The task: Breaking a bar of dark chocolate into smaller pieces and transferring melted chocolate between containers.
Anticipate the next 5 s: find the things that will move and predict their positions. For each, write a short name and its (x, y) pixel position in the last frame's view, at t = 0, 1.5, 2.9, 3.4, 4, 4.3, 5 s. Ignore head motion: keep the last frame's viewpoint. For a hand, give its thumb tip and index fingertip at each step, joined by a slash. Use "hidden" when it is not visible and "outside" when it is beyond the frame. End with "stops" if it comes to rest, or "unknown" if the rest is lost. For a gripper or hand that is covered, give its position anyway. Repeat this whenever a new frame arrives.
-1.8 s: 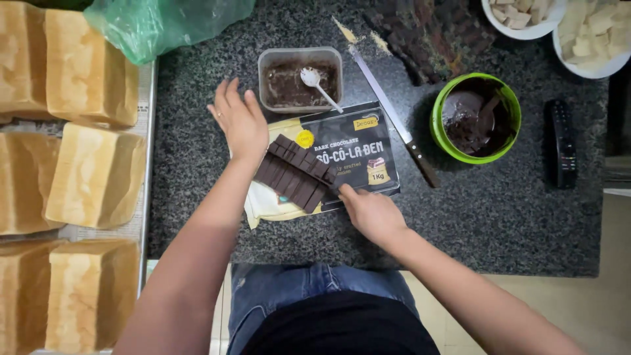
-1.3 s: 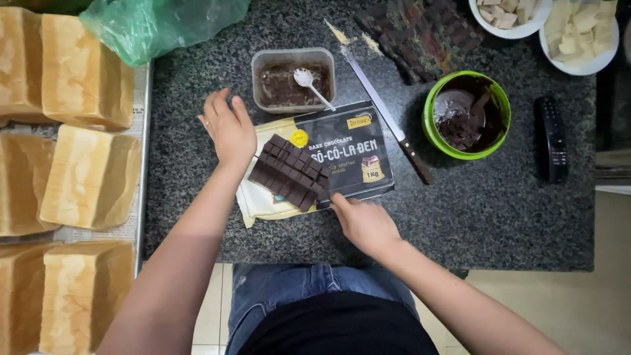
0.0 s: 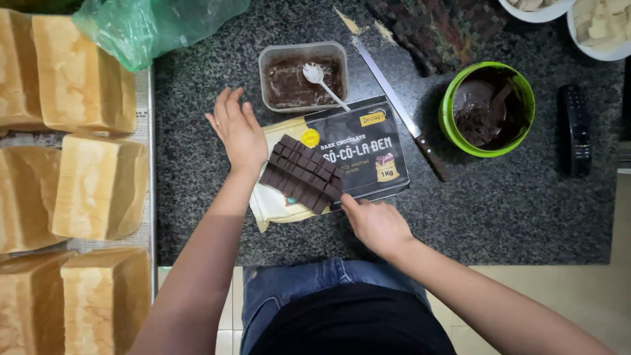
cleaver with wooden handle: (315, 191) (312, 200) (311, 198) (307, 196) (415, 150) (409, 140) (495, 104)
black and cream chocolate package: (330, 162) (330, 162) (330, 162) (330, 162) (317, 154) (314, 151) (317, 156)
left hand: (247, 104)/(243, 89) (233, 116)/(228, 107) (243, 111)/(238, 98) (189, 122)/(193, 108) (258, 199)/(240, 185) (260, 206)/(241, 193) (255, 213)/(239, 199)
right hand: (348, 210)/(348, 206) (341, 227)/(339, 219) (337, 218)/(342, 215) (337, 224)/(343, 223) (426, 199)/(428, 186) (419, 193)/(427, 176) (484, 167)/(508, 149)

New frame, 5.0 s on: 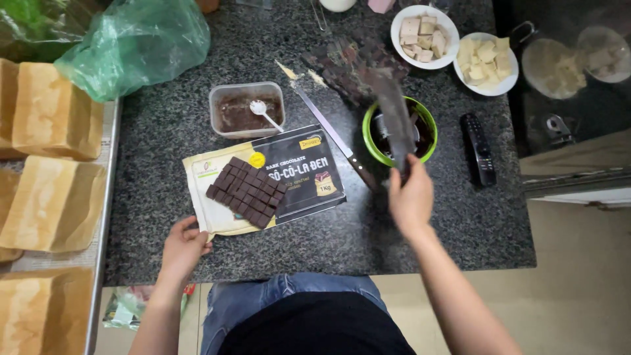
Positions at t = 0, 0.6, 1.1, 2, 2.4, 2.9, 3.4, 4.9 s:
cleaver with wooden handle: (397, 128) (404, 145) stops
dark chocolate bar pieces: (246, 192) (246, 192) (246, 192) (247, 197) (249, 196) (246, 192) (236, 110) (248, 195)
left hand: (205, 234)/(192, 223) (220, 238)/(219, 228) (205, 234)/(206, 222) (217, 218)/(255, 164) (226, 224)/(242, 172) (234, 217)/(231, 162) (237, 144)/(225, 88) (234, 212)/(231, 187)
right hand: (393, 174)/(408, 158) (324, 206)/(322, 189) (280, 223)/(292, 191) (248, 232)/(269, 175) (262, 225)/(265, 172) (261, 216)/(256, 163) (252, 140)/(240, 81) (270, 209)/(273, 174)

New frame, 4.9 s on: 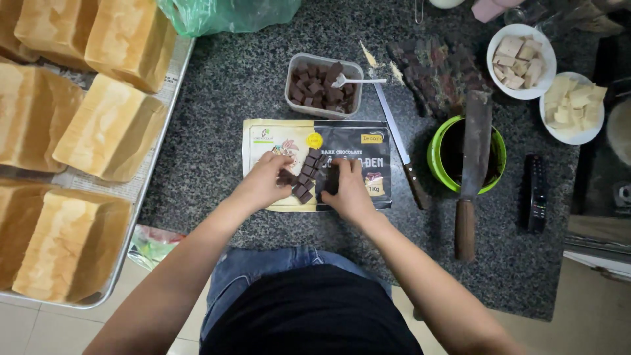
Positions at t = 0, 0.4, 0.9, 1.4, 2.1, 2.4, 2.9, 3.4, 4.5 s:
dark chocolate bar pieces: (308, 176) (309, 177) (311, 175) (319, 153) (324, 88) (324, 88) (316, 91) (311, 88) (311, 88)
clear plastic container: (323, 86) (323, 86) (323, 86) (323, 86) (328, 93) (320, 89) (316, 92) (308, 91) (311, 83)
white plastic spoon: (357, 81) (357, 81) (357, 81) (357, 81) (357, 81) (357, 81) (343, 63) stops
left hand: (289, 188)/(290, 161) (306, 214)/(295, 158) (303, 200)/(305, 161) (308, 180)/(318, 141) (302, 96)/(310, 75) (284, 94)/(280, 93) (282, 107)/(282, 107) (271, 101)/(268, 99) (264, 193)/(259, 179)
right hand: (324, 194)/(335, 160) (317, 206)/(319, 146) (314, 196)/(315, 154) (319, 170)/(328, 130) (361, 102)/(359, 96) (362, 106)/(368, 99) (350, 109)/(356, 88) (355, 89)/(363, 84) (451, 192)/(487, 186)

